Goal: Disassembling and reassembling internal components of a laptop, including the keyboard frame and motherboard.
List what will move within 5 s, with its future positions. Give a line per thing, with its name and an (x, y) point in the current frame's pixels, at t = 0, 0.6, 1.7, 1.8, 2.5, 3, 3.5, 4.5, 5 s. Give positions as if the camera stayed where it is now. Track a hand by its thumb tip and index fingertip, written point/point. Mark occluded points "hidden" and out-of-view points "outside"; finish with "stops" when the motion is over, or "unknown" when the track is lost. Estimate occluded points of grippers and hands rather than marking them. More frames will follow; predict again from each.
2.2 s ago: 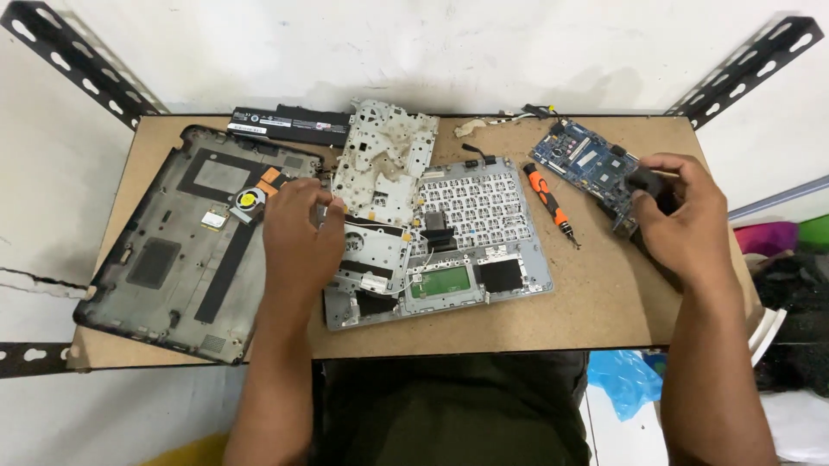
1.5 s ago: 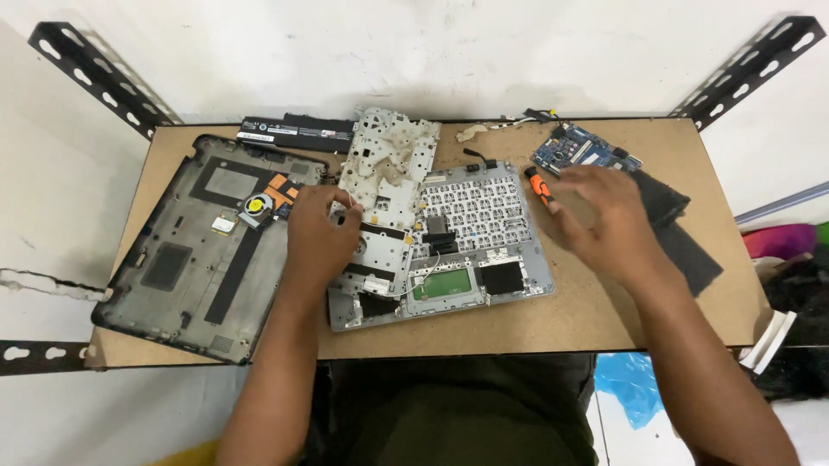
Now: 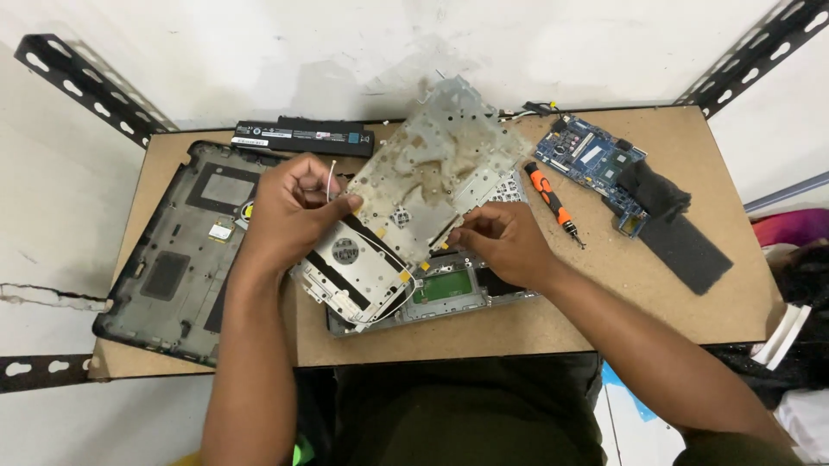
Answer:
left hand: (354, 204)/(336, 196) (364, 189)/(350, 172) (374, 192)/(377, 164) (372, 190)/(375, 165) (353, 183)/(359, 156) (356, 185)/(360, 156) (359, 186)/(361, 158) stops
right hand: (453, 236)/(455, 228) (454, 235)/(457, 229) (496, 208)/(539, 170) (513, 195)/(564, 159) (448, 252)/(445, 225) (451, 243)/(453, 234) stops

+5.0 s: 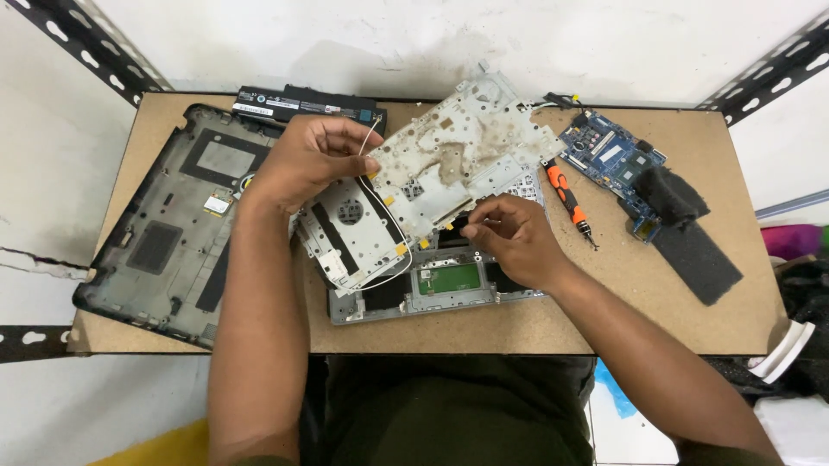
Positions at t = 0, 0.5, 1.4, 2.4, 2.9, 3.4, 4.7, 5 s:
perforated silver metal keyboard backing plate: (420, 180) (424, 182) (429, 185) (434, 189) (430, 190) (426, 198) (428, 215) (437, 212)
left hand: (377, 172)/(382, 143) (382, 173)/(386, 146) (387, 175)/(390, 148) (392, 179)/(396, 151) (388, 180)/(391, 153) (389, 185)/(395, 159) (403, 186)/(413, 166) (409, 187)/(422, 168)
right hand: (467, 230)/(468, 225) (471, 228)/(471, 225) (468, 228)/(472, 225) (474, 225)/(480, 222) (515, 202)/(543, 224) (457, 216)/(458, 218) (458, 191)/(455, 194) (458, 188)/(453, 189)

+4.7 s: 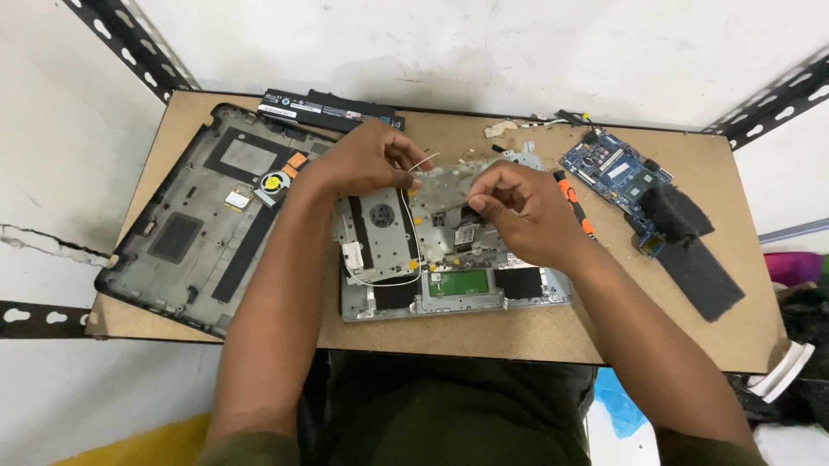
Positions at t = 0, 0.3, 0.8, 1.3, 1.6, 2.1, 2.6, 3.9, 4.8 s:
left hand: (419, 189)/(429, 171) (425, 191)/(438, 174) (429, 188)/(443, 176) (430, 183)/(439, 161) (382, 192)/(369, 166) (375, 232)/(347, 200) (369, 234)/(349, 207) (376, 242)/(368, 220) (379, 243)/(375, 228)
right hand: (474, 196)/(470, 198) (473, 192)/(469, 193) (469, 182)/(469, 176) (529, 176)/(529, 166) (548, 183)/(542, 171) (539, 182)/(539, 157) (547, 184)/(540, 171) (552, 188)/(548, 187) (556, 185)/(551, 180)

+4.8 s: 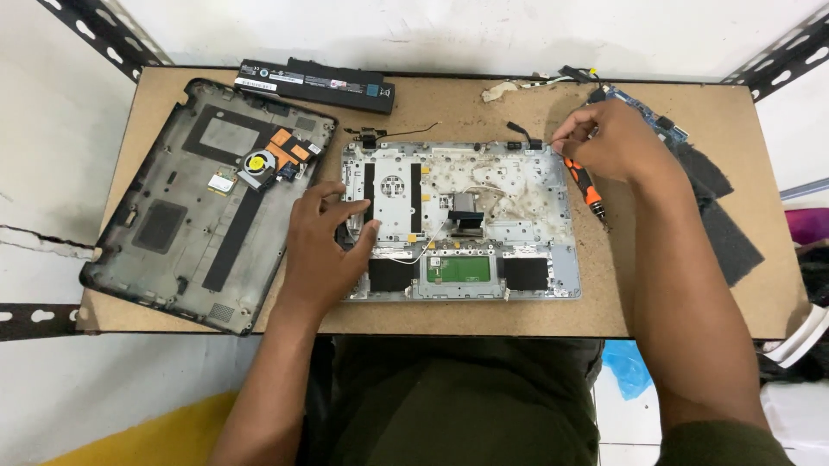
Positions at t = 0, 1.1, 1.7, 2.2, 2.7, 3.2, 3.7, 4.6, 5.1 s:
left hand: (372, 221)/(367, 205) (374, 224)/(368, 205) (375, 224)/(368, 205) (375, 224)/(369, 205) (373, 220)/(368, 202) (490, 167)/(490, 147) (552, 179)/(523, 157) (542, 183)/(518, 162) (536, 181)/(518, 156)

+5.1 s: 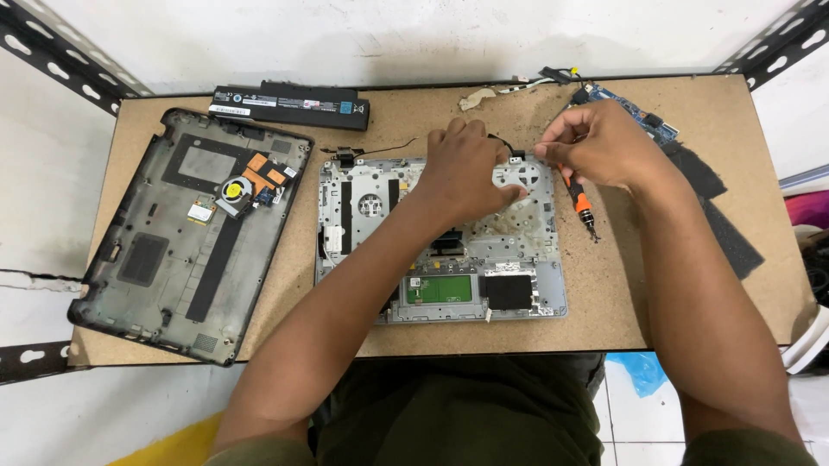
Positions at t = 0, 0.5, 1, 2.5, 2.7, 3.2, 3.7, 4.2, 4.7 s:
left hand: (518, 192)/(499, 167) (506, 198)/(494, 178) (501, 211)/(494, 179) (379, 229)/(370, 204) (387, 228)/(373, 204) stops
right hand: (544, 157)/(543, 154) (544, 160)/(540, 155) (543, 160)/(539, 157) (507, 223)/(501, 193) (506, 226)/(501, 195) (516, 242)/(506, 209) (544, 255)/(539, 223) (535, 224)/(533, 193) (536, 203)/(535, 177)

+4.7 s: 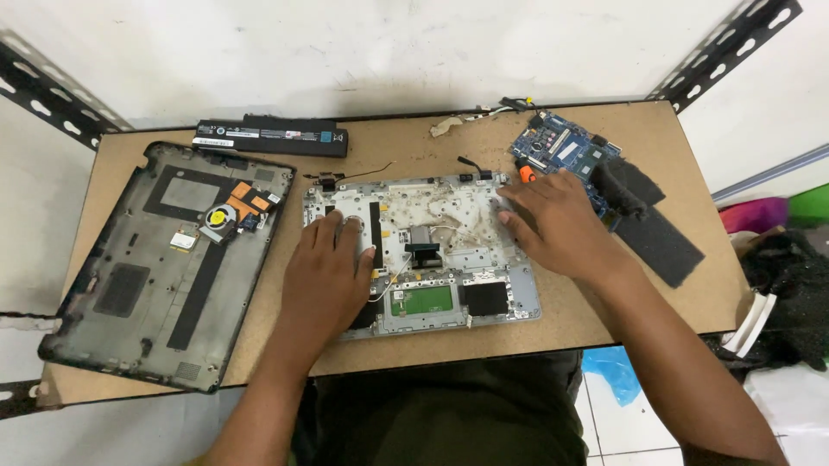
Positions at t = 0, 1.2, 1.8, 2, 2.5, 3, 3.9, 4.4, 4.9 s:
right hand: (504, 216)/(502, 193) (506, 217)/(491, 196) (508, 215)/(491, 193) (509, 217)/(492, 195) (503, 200)/(497, 191) (514, 195)/(506, 179) (517, 192)/(509, 189) (514, 185)/(508, 187) (513, 195)/(509, 186)

